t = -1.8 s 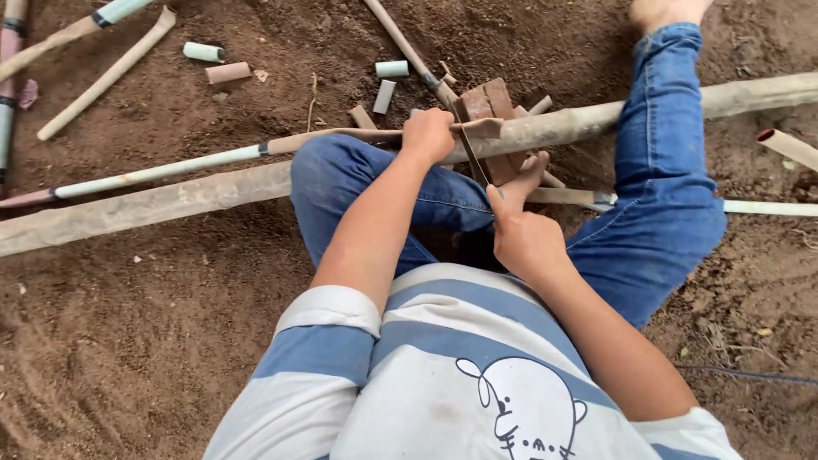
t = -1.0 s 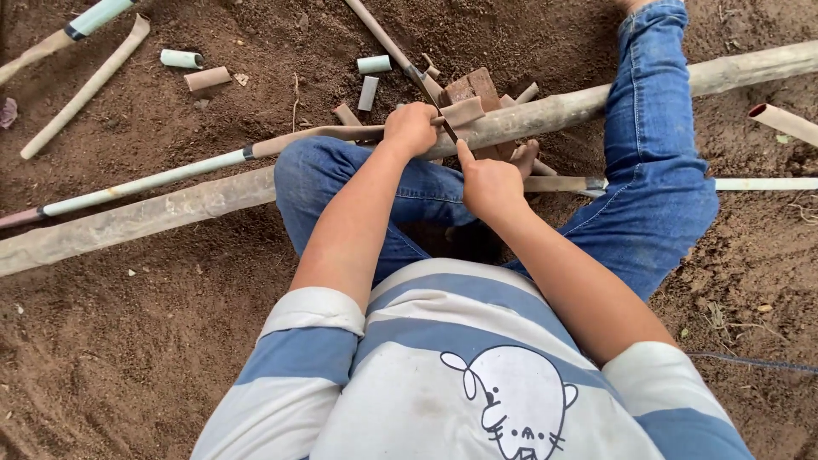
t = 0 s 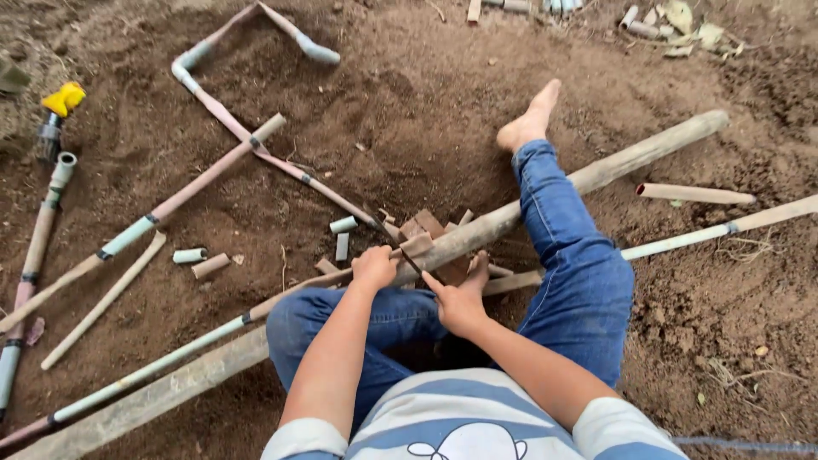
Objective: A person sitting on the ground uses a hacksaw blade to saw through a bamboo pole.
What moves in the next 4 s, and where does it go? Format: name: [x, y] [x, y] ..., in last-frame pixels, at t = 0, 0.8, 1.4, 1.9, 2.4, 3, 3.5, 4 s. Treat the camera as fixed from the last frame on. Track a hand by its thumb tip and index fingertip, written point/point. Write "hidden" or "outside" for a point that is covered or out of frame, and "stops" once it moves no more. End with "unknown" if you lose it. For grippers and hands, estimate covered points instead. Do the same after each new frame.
hacksaw blade: [399, 245] [410, 253] [417, 262] [418, 256] [405, 242] [420, 261] [400, 238] [410, 251]
long brown and pale blue jointed pipe: [247, 317] [247, 308] [247, 307] [246, 303] [252, 307] [250, 303] stops
left hand: [395, 260]/[390, 264] [397, 251]/[393, 253] stops
right hand: [436, 296]/[425, 272] [429, 314]/[431, 272] [455, 317]/[445, 280] [462, 301]/[441, 272] [446, 288]/[432, 261] [465, 309]/[442, 279] [466, 264]/[443, 247] [454, 304]/[434, 273]

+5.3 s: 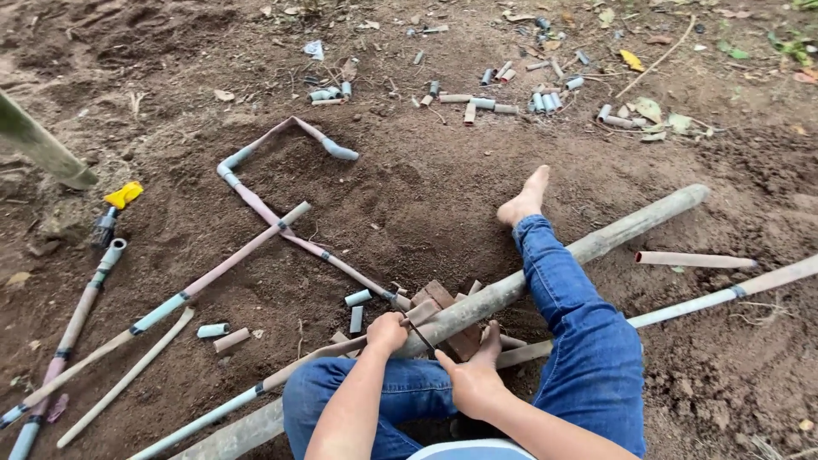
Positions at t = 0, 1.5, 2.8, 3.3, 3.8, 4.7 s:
right hand: [457, 375]/[444, 345] [444, 380]/[438, 350] [465, 377]/[450, 348] [453, 381]/[469, 337] [557, 171]/[549, 182] [556, 175]/[546, 192]

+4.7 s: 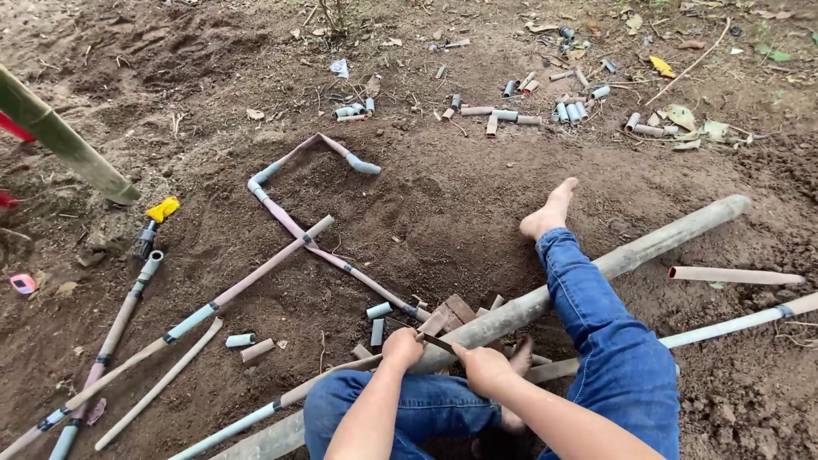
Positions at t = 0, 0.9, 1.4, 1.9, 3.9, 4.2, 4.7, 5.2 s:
hacksaw blade: [437, 342] [438, 347] [429, 346] [451, 367] [419, 357] [421, 356] [491, 298] [453, 329]
long brown and pale blue jointed pipe: [277, 404] [275, 403] [276, 408] [271, 421] [275, 434] [268, 436] [273, 429] [272, 441]
left hand: [417, 344]/[419, 347] [417, 344]/[417, 348] [418, 350]/[419, 350] [411, 356]/[410, 359] [412, 369]/[412, 367] [410, 363]/[408, 365] [405, 369]/[399, 364] [421, 376]/[412, 370]
right hand: [577, 182]/[567, 198] [567, 180]/[558, 199] [594, 189]/[573, 207] [505, 426]/[482, 394] [459, 397]/[441, 374] [465, 406]/[454, 382] [501, 368]/[504, 341] [489, 403]/[490, 373]

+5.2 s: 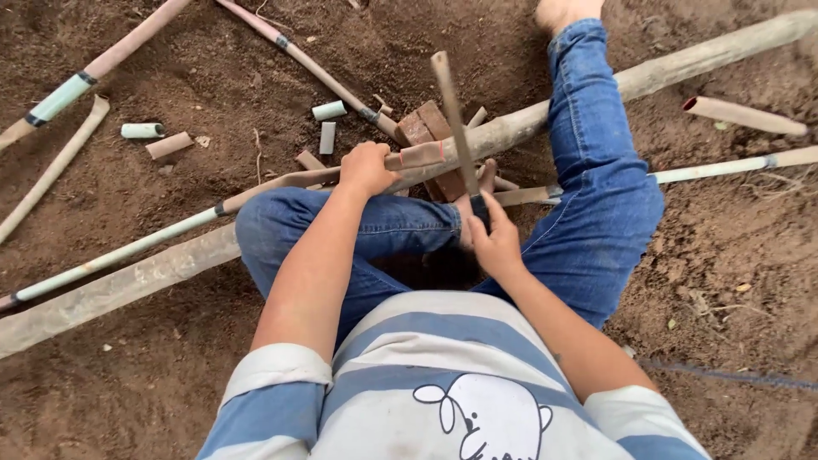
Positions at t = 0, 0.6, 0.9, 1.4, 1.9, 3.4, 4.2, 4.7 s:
hacksaw blade: [456, 128] [421, 146] [424, 141] [426, 143] [425, 156] [413, 156] [397, 144] [397, 143]
left hand: [399, 170]/[388, 160] [394, 152]/[387, 131] [400, 129]/[377, 99] [407, 141]/[395, 155] [406, 164]/[399, 168] [395, 158]/[395, 166] stops
right hand: [473, 218]/[483, 188] [464, 230]/[461, 196] [466, 229]/[465, 194] [468, 228]/[468, 193] [464, 227]/[459, 201] [469, 228]/[451, 195] [456, 210]/[433, 171] [456, 210]/[432, 168]

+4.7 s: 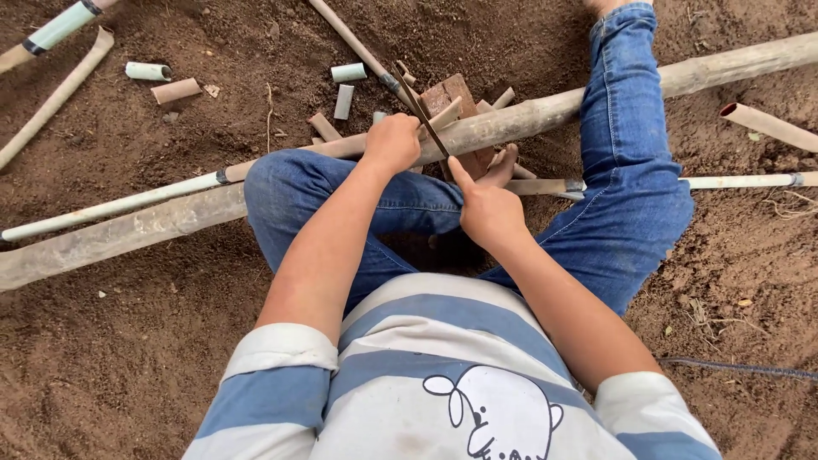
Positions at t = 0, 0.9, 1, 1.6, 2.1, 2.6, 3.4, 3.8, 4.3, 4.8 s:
hacksaw blade: [422, 115] [443, 146] [441, 140] [429, 126] [413, 103] [445, 156] [444, 144] [414, 98] [434, 132] [443, 146]
right hand: [475, 194]/[456, 146] [489, 229]/[479, 207] [491, 227]/[478, 197] [482, 208]/[461, 169] [465, 181]/[444, 132] [495, 240]/[480, 205] [492, 227]/[477, 189] [466, 180]/[446, 138] [485, 213]/[468, 175] [494, 234]/[478, 197]

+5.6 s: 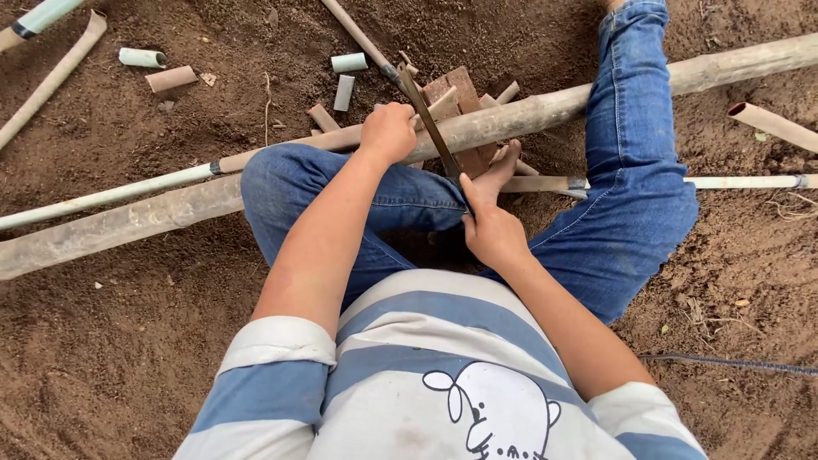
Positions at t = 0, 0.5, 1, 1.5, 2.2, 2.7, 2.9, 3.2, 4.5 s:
hacksaw blade: [432, 128] [452, 141] [461, 142] [467, 131] [435, 127] [422, 113] [425, 112] [425, 113] [432, 121]
long brown and pale blue jointed pipe: [215, 167] [215, 165] [217, 160] [216, 163] [215, 167] [215, 167] [215, 166] [217, 162] [313, 141]
left hand: [411, 119]/[410, 123] [416, 119]/[411, 123] [420, 125]/[413, 114] [415, 138]/[407, 116] [422, 139]/[402, 135] [422, 139]/[406, 137] [424, 139]/[407, 136] [426, 138]/[409, 135] [412, 133]/[395, 120]
right hand: [469, 216]/[465, 176] [472, 222]/[483, 186] [487, 215]/[488, 187] [492, 212]/[490, 194] [475, 210]/[469, 175] [464, 192]/[457, 158] [465, 191]/[458, 158] [468, 192]/[460, 158] [455, 198]/[470, 155]

